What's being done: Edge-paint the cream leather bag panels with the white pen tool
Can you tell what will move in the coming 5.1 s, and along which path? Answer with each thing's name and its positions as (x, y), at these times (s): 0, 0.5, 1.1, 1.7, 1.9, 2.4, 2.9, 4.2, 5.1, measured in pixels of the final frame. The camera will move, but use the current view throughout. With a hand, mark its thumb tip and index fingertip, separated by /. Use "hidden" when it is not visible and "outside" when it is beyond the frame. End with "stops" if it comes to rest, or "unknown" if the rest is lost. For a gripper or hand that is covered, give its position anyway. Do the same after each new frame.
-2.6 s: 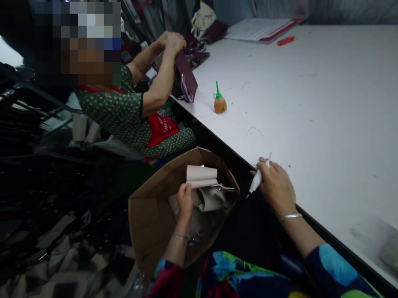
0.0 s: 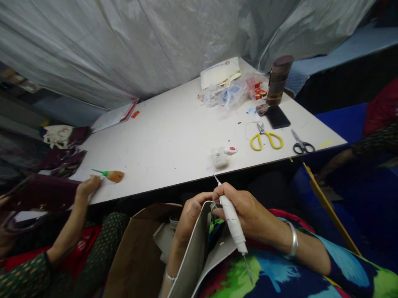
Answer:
white pen tool: (233, 222) (236, 207) (255, 192) (256, 156) (250, 158) (241, 155) (234, 154) (237, 167) (236, 167)
cream leather bag: (202, 252) (212, 234) (222, 211) (228, 200) (227, 195) (226, 189) (225, 190) (221, 192) (220, 192)
small white tube with red label: (229, 151) (229, 151) (229, 151) (229, 151) (229, 151) (229, 151) (228, 150) (227, 158) (226, 158)
right hand: (216, 213)/(216, 204) (223, 198)/(222, 193) (235, 186)/(235, 177) (237, 153)/(238, 154) (232, 156)/(233, 156) (235, 151)/(231, 145) (234, 151)/(226, 148) (235, 159)/(228, 158) (234, 158)/(227, 158)

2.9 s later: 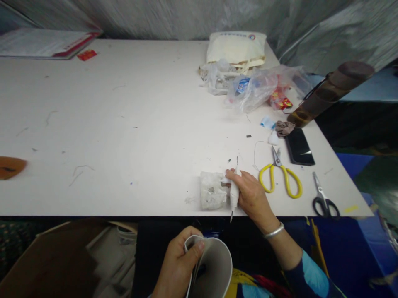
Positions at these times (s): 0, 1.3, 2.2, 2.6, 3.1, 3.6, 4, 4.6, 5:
white pen tool: (234, 190) (242, 232) (241, 233) (241, 233) (240, 233) (240, 231) (241, 231) (241, 231) (246, 231)
cream leather bag: (211, 269) (205, 277) (202, 277) (202, 277) (201, 277) stops
small white tube with red label: (227, 180) (226, 203) stops
left hand: (207, 239)/(202, 248) (202, 240)/(197, 249) (199, 240)/(194, 250) stops
right hand: (235, 183)/(225, 175) (239, 210)/(228, 204) (238, 210)/(227, 204) (240, 209)/(227, 204) (241, 207)/(226, 204) (244, 207)/(225, 204) stops

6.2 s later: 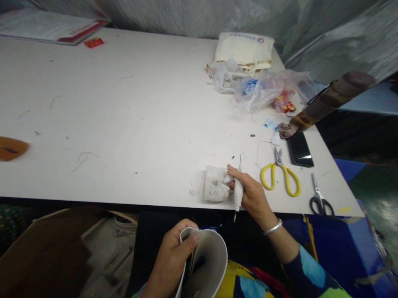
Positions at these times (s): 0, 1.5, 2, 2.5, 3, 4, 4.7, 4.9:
white pen tool: (238, 191) (267, 216) (269, 224) (252, 219) (249, 221) (280, 223) (259, 221) (272, 224)
cream leather bag: (205, 265) (207, 275) outside outside outside (202, 291) outside outside
left hand: (203, 231)/(197, 238) (208, 238)/(204, 242) (210, 244)/(208, 244) (215, 250)/(215, 249) (217, 252)/(216, 254) (208, 240)/(203, 242) (204, 239)/(199, 237) (206, 240)/(200, 238)
right hand: (231, 185)/(227, 174) (235, 204)/(235, 200) (235, 209)/(235, 203) (229, 222)/(228, 230) (225, 228)/(228, 235) (245, 208)/(242, 210) (230, 206)/(230, 204) (236, 208)/(234, 208)

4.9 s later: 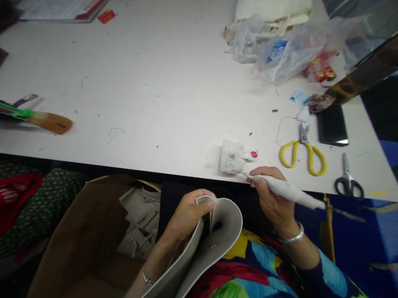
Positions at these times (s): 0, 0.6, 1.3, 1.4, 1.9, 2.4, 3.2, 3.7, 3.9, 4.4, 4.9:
white pen tool: (288, 191) (259, 185) (261, 241) (264, 245) (264, 243) (272, 267) (259, 281) (247, 273) (243, 262) (283, 280) outside
cream leather bag: (208, 246) (211, 248) (209, 250) (209, 254) (218, 273) outside outside (158, 289) (170, 284) outside hidden
left hand: (221, 201)/(215, 201) (224, 204)/(218, 204) (221, 203)/(214, 203) (222, 205)/(214, 205) (224, 216)/(220, 218) (230, 232)/(218, 199) (150, 247)/(155, 220) outside outside unknown
right hand: (250, 177)/(249, 177) (236, 188)/(236, 194) (228, 223)/(229, 225) (230, 229)/(229, 227) (234, 223)/(227, 217) (233, 246)/(237, 234) (224, 263)/(235, 261) (215, 256)/(223, 252) (217, 246)/(225, 244) (249, 251)/(250, 244) (245, 297)/(248, 277)

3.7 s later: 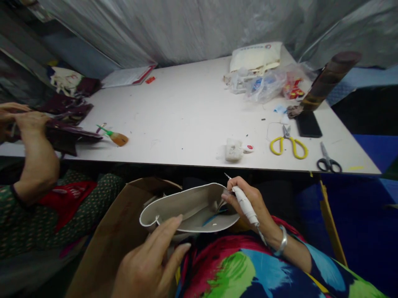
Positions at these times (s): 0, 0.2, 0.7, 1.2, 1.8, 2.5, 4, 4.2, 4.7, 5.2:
white pen tool: (244, 204) (243, 203) (263, 197) (272, 211) (237, 205) (249, 205) (276, 173) (268, 162) (261, 160) (269, 157)
cream leather bag: (190, 211) (197, 206) (187, 206) (134, 255) (187, 243) (195, 234) (179, 193) (209, 199) (217, 200) (218, 202)
left hand: (185, 247)/(183, 222) (189, 230)/(190, 227) unknown
right hand: (223, 196)/(229, 195) (225, 194)/(230, 194) (241, 182)/(244, 185) (237, 194)/(240, 191) (216, 202)/(215, 191) (218, 195)/(223, 190) (252, 162)/(250, 161) (247, 154)/(250, 155) (241, 154)/(243, 154) (245, 153)/(245, 157)

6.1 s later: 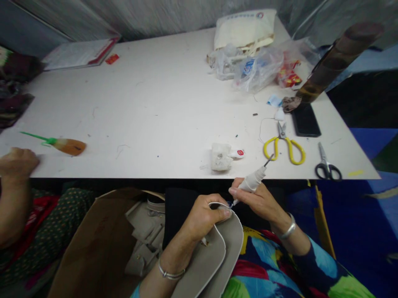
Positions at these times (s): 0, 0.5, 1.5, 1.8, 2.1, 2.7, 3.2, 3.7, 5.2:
white pen tool: (251, 182) (271, 175) (254, 180) (246, 185) (246, 187) (262, 213) (251, 235) (276, 284) hidden
cream leather bag: (215, 252) (210, 246) (200, 250) (200, 253) (200, 254) (201, 260) (200, 286) outside hidden
left hand: (232, 212)/(228, 212) (223, 205)/(219, 207) (212, 203)/(208, 203) (213, 204)/(209, 204) (213, 203)/(209, 203) (213, 205)/(208, 207) (212, 214)/(205, 204) (199, 278)/(211, 221) (210, 224)/(218, 215)
right hand: (229, 189)/(236, 200) (243, 168)/(242, 175) (228, 181)/(228, 188) (220, 189)/(223, 196) (220, 192)/(223, 197) (231, 209)/(224, 197) (211, 230)/(220, 215) (222, 252)/(235, 249) unknown

